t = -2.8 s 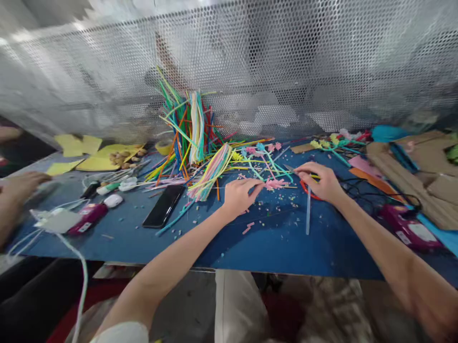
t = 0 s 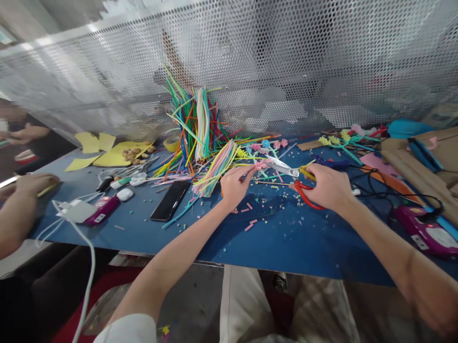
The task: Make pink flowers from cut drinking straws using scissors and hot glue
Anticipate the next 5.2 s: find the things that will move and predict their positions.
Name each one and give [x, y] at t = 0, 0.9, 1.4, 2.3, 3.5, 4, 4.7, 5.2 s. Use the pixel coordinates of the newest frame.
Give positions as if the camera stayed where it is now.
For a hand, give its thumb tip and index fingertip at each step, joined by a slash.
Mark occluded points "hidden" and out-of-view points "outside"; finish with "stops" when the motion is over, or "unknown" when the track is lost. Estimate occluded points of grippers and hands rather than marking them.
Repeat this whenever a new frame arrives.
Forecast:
red and yellow scissors: [302, 179] [301, 181] [304, 180] [299, 183] [299, 181] [298, 182] [317, 165] [318, 173]
pink straw flower: [260, 166] [262, 166] [262, 166] [263, 167] [266, 170] [265, 171] [270, 169] [280, 182]
left hand: [256, 172]/[256, 167] [257, 174]/[257, 168] [256, 173]/[255, 168] [256, 174]/[256, 172] [258, 176]/[259, 174] [259, 177]/[260, 175] [258, 177]/[260, 175] [267, 184]/[270, 182]
right hand: [295, 183]/[307, 178] [293, 185]/[311, 187] [300, 181]/[313, 184] [290, 189]/[301, 181] [293, 188]/[303, 176] [292, 189]/[302, 179] [307, 171]/[320, 167] [311, 177]/[325, 169]

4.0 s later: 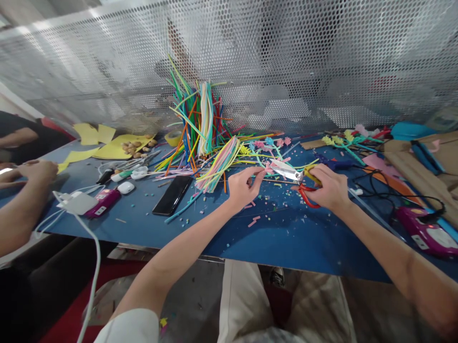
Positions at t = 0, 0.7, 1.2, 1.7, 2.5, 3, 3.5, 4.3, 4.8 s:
red and yellow scissors: [303, 180] [323, 163] [323, 171] [333, 172] stops
pink straw flower: [270, 168] [276, 166] [284, 179] [285, 178] [285, 179] [285, 180] [285, 183] [284, 178] [280, 180]
left hand: [265, 174]/[264, 172] [264, 173]/[265, 171] [271, 181]/[275, 179] [272, 180]/[274, 177] [274, 184]/[275, 180] [272, 183]/[275, 180] [270, 185]/[276, 181] [268, 181]/[275, 177] [272, 184]/[273, 180]
right hand: [296, 186]/[307, 177] [311, 169]/[324, 166] [315, 175]/[328, 168] [298, 182]/[295, 178] [299, 182]/[296, 179] [297, 184]/[293, 182] [299, 188]/[293, 186] [299, 182]/[297, 185] [298, 185]/[291, 184]

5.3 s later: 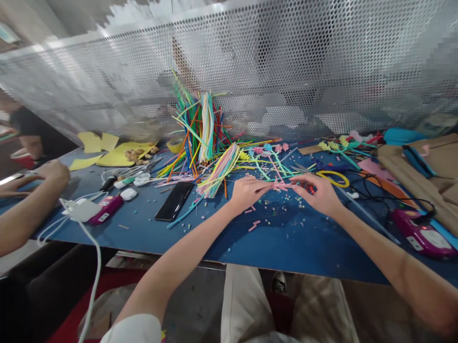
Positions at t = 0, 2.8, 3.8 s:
pink straw flower: [280, 186] [276, 178] [275, 175]
blue hot glue gun: [333, 168] [335, 166] [430, 114]
left hand: [272, 188]/[272, 185] [267, 182]/[267, 181] [266, 180]/[266, 176]
right hand: [295, 187]/[290, 182] [340, 163]/[333, 162] [415, 116]/[410, 127]

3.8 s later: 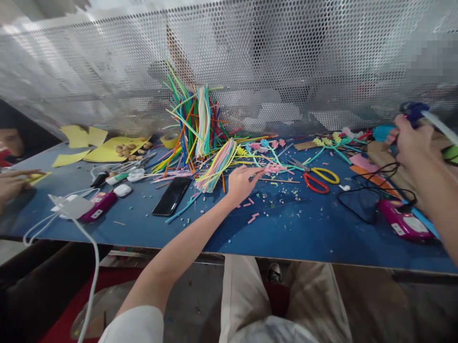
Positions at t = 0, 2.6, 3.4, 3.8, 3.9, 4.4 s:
pink straw flower: [273, 169] [272, 168] [263, 161] [265, 162] [265, 162] [274, 171]
blue hot glue gun: [414, 112] [331, 163] stops
short pink straw piece: [251, 201] [251, 201] [251, 201] [252, 197] [257, 193] hidden
left hand: [264, 174]/[264, 170] [263, 172]/[262, 170] [256, 166]/[254, 164] [257, 167]/[256, 164] [257, 168]/[257, 165] [264, 174]/[265, 170]
right hand: [401, 113]/[396, 124] [324, 171]/[326, 165] [257, 197]/[257, 197] [252, 196]/[256, 197] [258, 192]/[260, 194] [299, 171]/[295, 168]

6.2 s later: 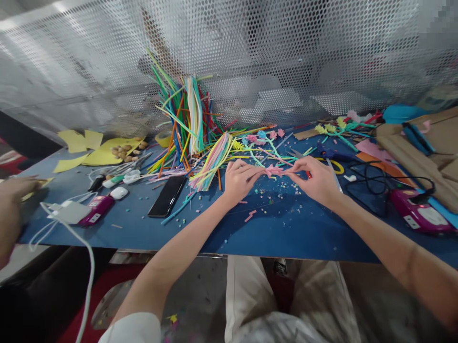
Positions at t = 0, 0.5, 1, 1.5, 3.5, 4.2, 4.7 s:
red and yellow scissors: [316, 164] [316, 164] [316, 164] [316, 164] hidden [310, 168] [308, 170]
pink straw flower: [275, 171] [275, 168] [274, 170] [275, 168] [262, 158] [266, 159] [267, 160]
left hand: [262, 173]/[264, 170] [262, 172]/[262, 169] [263, 173]/[262, 169] [265, 171]/[265, 166] [255, 164]/[257, 159] stops

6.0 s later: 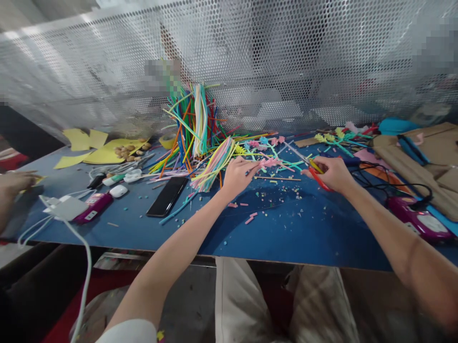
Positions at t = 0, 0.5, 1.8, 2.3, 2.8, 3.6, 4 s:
red and yellow scissors: [314, 169] [314, 170] [307, 175] stops
pink straw flower: [270, 163] [270, 164] [277, 170] stops
left hand: [261, 168]/[262, 164] [261, 169]/[262, 164] [265, 174]/[267, 171] stops
right hand: [304, 173]/[319, 174] [307, 171]/[318, 169] [292, 171]/[288, 169] [291, 172]/[289, 173] stops

